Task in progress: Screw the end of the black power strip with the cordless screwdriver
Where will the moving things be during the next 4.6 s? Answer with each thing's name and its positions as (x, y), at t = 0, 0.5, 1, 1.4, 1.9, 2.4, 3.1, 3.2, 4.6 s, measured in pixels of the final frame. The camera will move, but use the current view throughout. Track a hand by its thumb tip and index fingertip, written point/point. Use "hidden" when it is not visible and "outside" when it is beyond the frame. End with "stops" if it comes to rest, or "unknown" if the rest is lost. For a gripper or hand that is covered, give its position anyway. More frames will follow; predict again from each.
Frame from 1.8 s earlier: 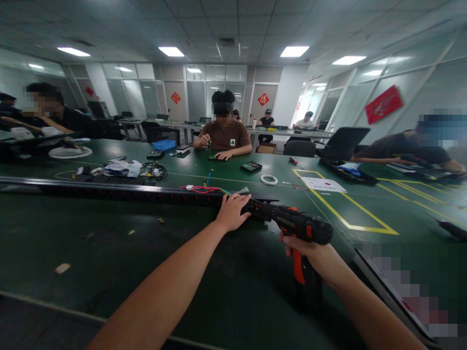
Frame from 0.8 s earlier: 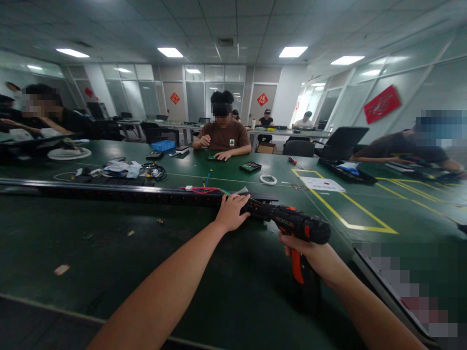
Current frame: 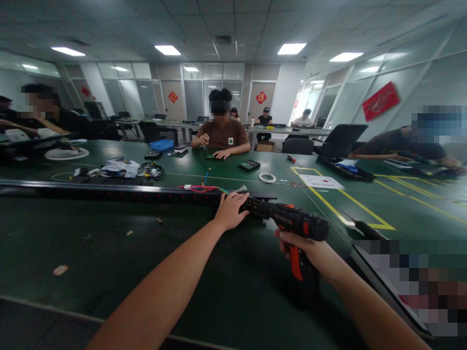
right hand: (279, 233)/(277, 235) (279, 234)/(281, 242) (278, 233)/(282, 244) (279, 233)/(284, 246) (278, 234)/(283, 243) (280, 234)/(280, 237) (279, 233)/(285, 245) stops

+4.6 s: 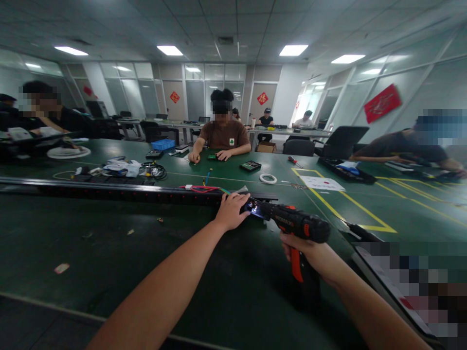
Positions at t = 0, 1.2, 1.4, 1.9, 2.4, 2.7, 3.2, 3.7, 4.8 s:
right hand: (279, 235)/(286, 246) (280, 234)/(279, 238) (279, 233)/(281, 243) (279, 235)/(283, 245) (280, 236)/(283, 244) (280, 236)/(285, 245) (280, 235)/(285, 244) (280, 236)/(283, 243) (280, 237)/(280, 238)

